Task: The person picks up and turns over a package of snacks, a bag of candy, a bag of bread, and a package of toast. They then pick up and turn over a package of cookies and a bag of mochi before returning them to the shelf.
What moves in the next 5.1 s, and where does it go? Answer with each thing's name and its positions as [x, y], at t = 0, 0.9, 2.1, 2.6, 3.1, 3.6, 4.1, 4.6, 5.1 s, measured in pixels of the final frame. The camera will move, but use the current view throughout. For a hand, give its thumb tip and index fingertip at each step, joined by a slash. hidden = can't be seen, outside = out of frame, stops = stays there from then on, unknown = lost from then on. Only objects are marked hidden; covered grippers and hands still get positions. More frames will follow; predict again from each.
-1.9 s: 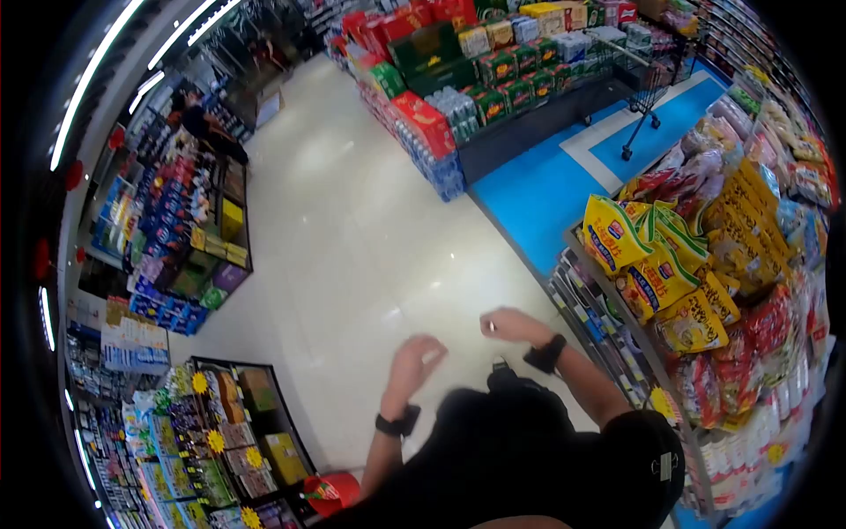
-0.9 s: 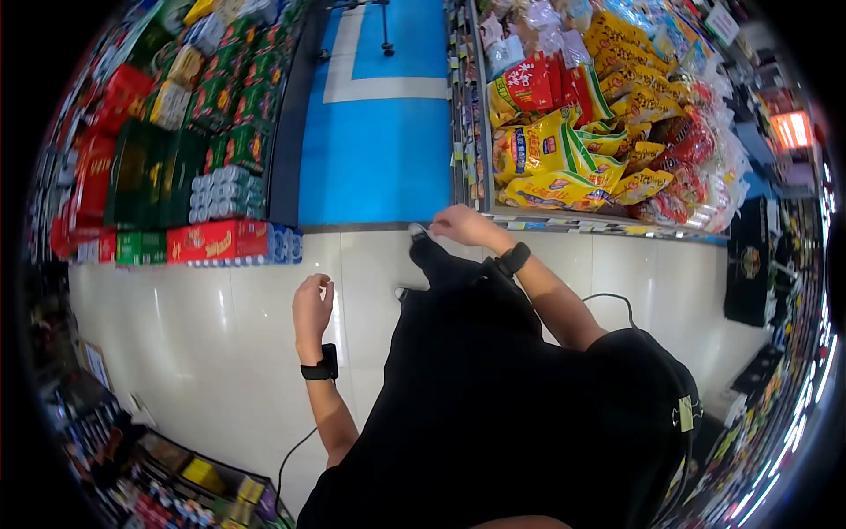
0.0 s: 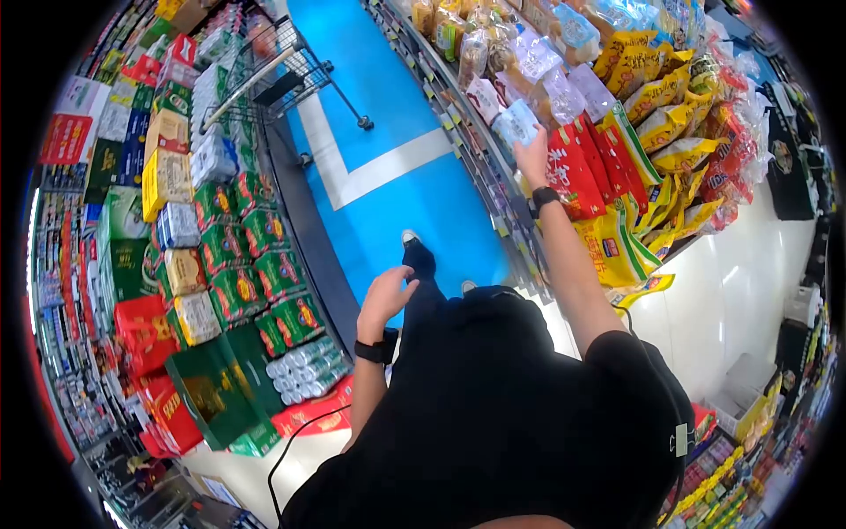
light blue pastry pouch: [516, 124] [449, 7] outside outside outside outside outside outside outside
left hand: [415, 278]/[409, 269] [414, 85]/[422, 68] [466, 52]/[475, 32] [460, 45]/[459, 9] [452, 51]/[475, 17] [463, 42]/[471, 34] [465, 42]/[473, 18] [466, 43]/[472, 20] [468, 48]/[474, 30]
right hand: [518, 136]/[536, 123] [514, 64]/[519, 73] [488, 66]/[511, 72] [488, 62]/[519, 69] [482, 61]/[504, 66] [505, 70]/[503, 74] [492, 56]/[515, 63] [494, 57]/[514, 64] [496, 61]/[517, 74]

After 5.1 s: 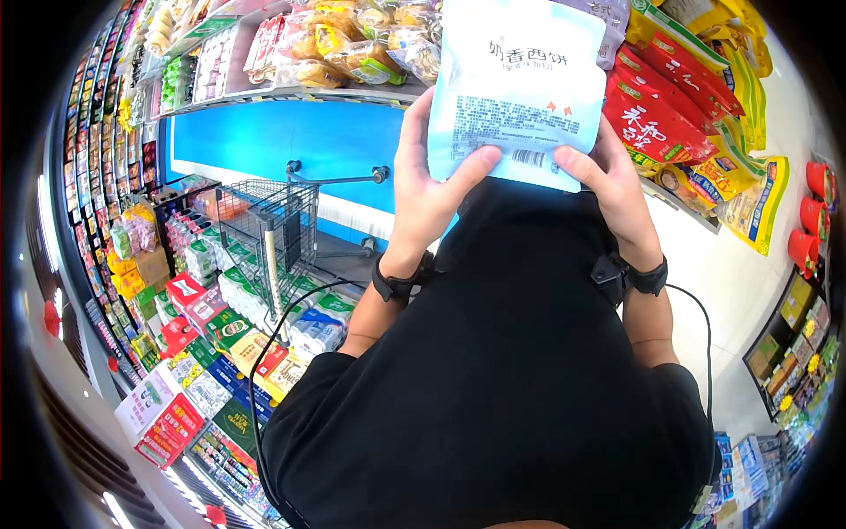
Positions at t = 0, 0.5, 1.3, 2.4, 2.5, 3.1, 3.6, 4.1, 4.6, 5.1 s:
light blue pastry pouch: [517, 93] [540, 84] [493, 147] [592, 98] [589, 99] [579, 95] stops
pink red-bean pastry pouch: hidden hidden [518, 74] [518, 74] [518, 74] [514, 82] [592, 120] [644, 75] [709, 52] [644, 52]
left hand: [496, 151]/[447, 90] [507, 151]/[451, 84] [449, 167]/[455, 138] [557, 109]/[543, 77] [554, 104]/[541, 74] [483, 94]/[483, 79] [500, 110]/[496, 108] [487, 115]/[468, 63] [504, 145]/[452, 63] [502, 157]/[451, 69]
right hand: [560, 146]/[564, 100] [580, 139]/[572, 96] [541, 151]/[503, 171] [588, 136]/[611, 96] [584, 132]/[607, 91] [597, 112]/[601, 102] [546, 156]/[560, 90] [568, 134]/[563, 105] [595, 145]/[582, 96] [588, 134]/[580, 97]

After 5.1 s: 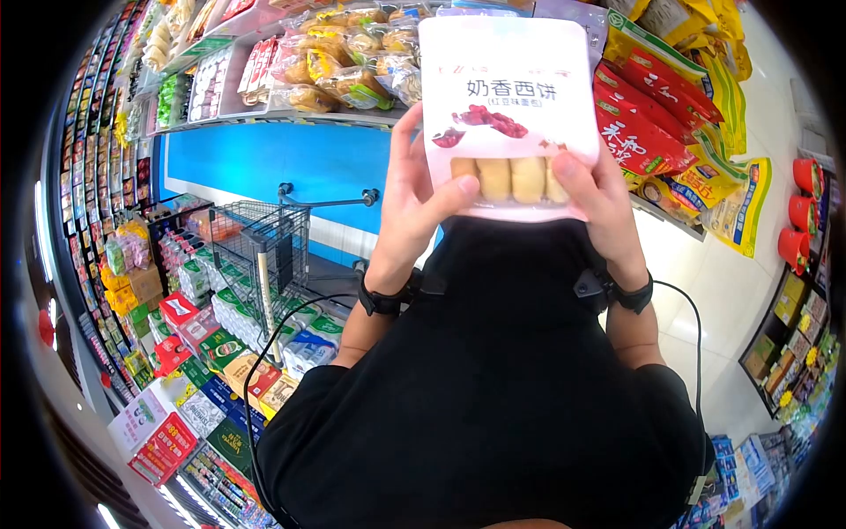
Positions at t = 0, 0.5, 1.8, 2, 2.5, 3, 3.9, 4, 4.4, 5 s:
pink red-bean pastry pouch: [509, 119] [550, 104] [483, 130] [481, 135] [460, 138] [475, 150] [475, 173] [464, 158] [463, 164] [468, 110]
left hand: [479, 181]/[432, 98] [532, 244]/[479, 137] [469, 187]/[426, 109] [465, 191]/[423, 113] [451, 192]/[412, 119] [454, 199]/[440, 144] [440, 159]/[446, 150] [441, 153]/[440, 152] [486, 146]/[490, 160] [491, 159]/[494, 143]
right hand: [559, 155]/[553, 120] [559, 177]/[527, 131] [556, 186]/[547, 122] [554, 188]/[542, 125] [539, 187]/[530, 124] [519, 189]/[521, 146] [509, 200]/[515, 138] [509, 180]/[525, 127] [483, 190]/[490, 149] [498, 102]/[493, 90]

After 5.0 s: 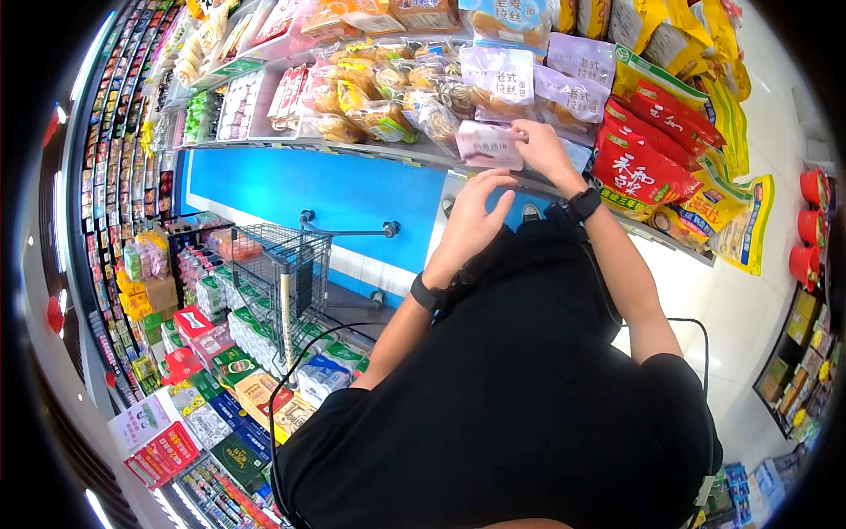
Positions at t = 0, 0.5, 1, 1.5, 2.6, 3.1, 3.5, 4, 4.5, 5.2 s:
lavender bread bag: [497, 79] [496, 77] [493, 74] [511, 119] [489, 146] [503, 150] [501, 151] [513, 143] [517, 151] [494, 135]
left hand: [510, 191]/[513, 176] [501, 200]/[503, 189] [482, 176]/[479, 165] [406, 178]/[487, 135] [457, 175]/[417, 150] [452, 195]/[428, 159] [465, 200]/[443, 160] [474, 189]/[459, 156] [489, 187]/[467, 157] [501, 189]/[441, 139]
right hand: [516, 138]/[512, 127] [520, 93]/[538, 81] [529, 80]/[530, 81] [568, 86]/[565, 86] [541, 179]/[524, 139] [532, 185]/[524, 148] [524, 188]/[517, 151] [535, 182]/[529, 147] [531, 181]/[531, 153] [495, 192]/[508, 136]

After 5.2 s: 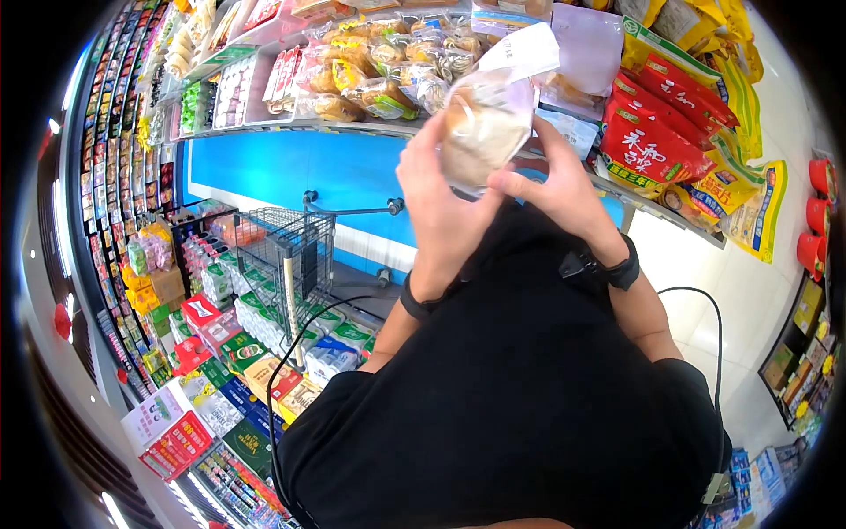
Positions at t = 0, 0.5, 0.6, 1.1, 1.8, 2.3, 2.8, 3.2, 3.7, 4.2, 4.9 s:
lavender bread bag: [493, 110] [511, 115] [513, 114] [520, 97] [523, 115] [507, 127] [508, 107] [494, 55] [490, 53] [476, 50] [455, 35]
left hand: [504, 167]/[437, 115] [504, 170]/[467, 120] [504, 170]/[470, 122] [534, 207]/[541, 177] [493, 168]/[444, 116] [490, 173]/[449, 117] [481, 131]/[458, 96] [485, 71]/[459, 50] [451, 45]/[453, 41] [460, 42]/[466, 36] [459, 86]/[457, 58]
right hand: [497, 171]/[510, 110] [522, 141]/[518, 124] [525, 138]/[519, 122] [553, 118]/[546, 100] [562, 142]/[545, 111] [539, 160]/[537, 121] [525, 139]/[526, 106] [524, 96]/[537, 73] [515, 98]/[535, 71] [519, 85]/[534, 86] [519, 62]/[524, 74]

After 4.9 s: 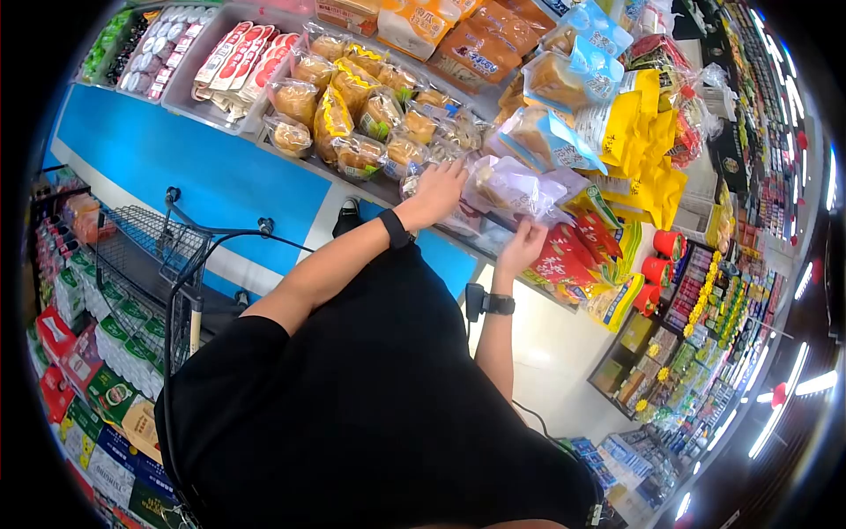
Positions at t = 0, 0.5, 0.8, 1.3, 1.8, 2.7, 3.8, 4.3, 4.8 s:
lavender bread bag: [518, 190] [511, 174] [512, 183] [512, 183] [512, 183] [512, 183] hidden hidden hidden
brown marbled toast package: [472, 61] [472, 61] [472, 61] [472, 61] [477, 62] [463, 75] [478, 171] [493, 187] [502, 194]
left hand: [457, 193]/[466, 166] [453, 192]/[467, 164] [463, 195]/[472, 181] [467, 82]/[472, 64] [476, 70]/[479, 62] [460, 84]/[466, 79] [429, 194]/[409, 158] [472, 245]/[464, 212] [475, 255]/[464, 217]
right hand: [530, 215]/[526, 222] [509, 200]/[514, 201] [515, 202]/[520, 198] [504, 227]/[511, 215] [501, 241]/[502, 235] [479, 243]/[479, 238] [498, 227]/[492, 197] [532, 249]/[514, 215] [523, 253]/[514, 220]

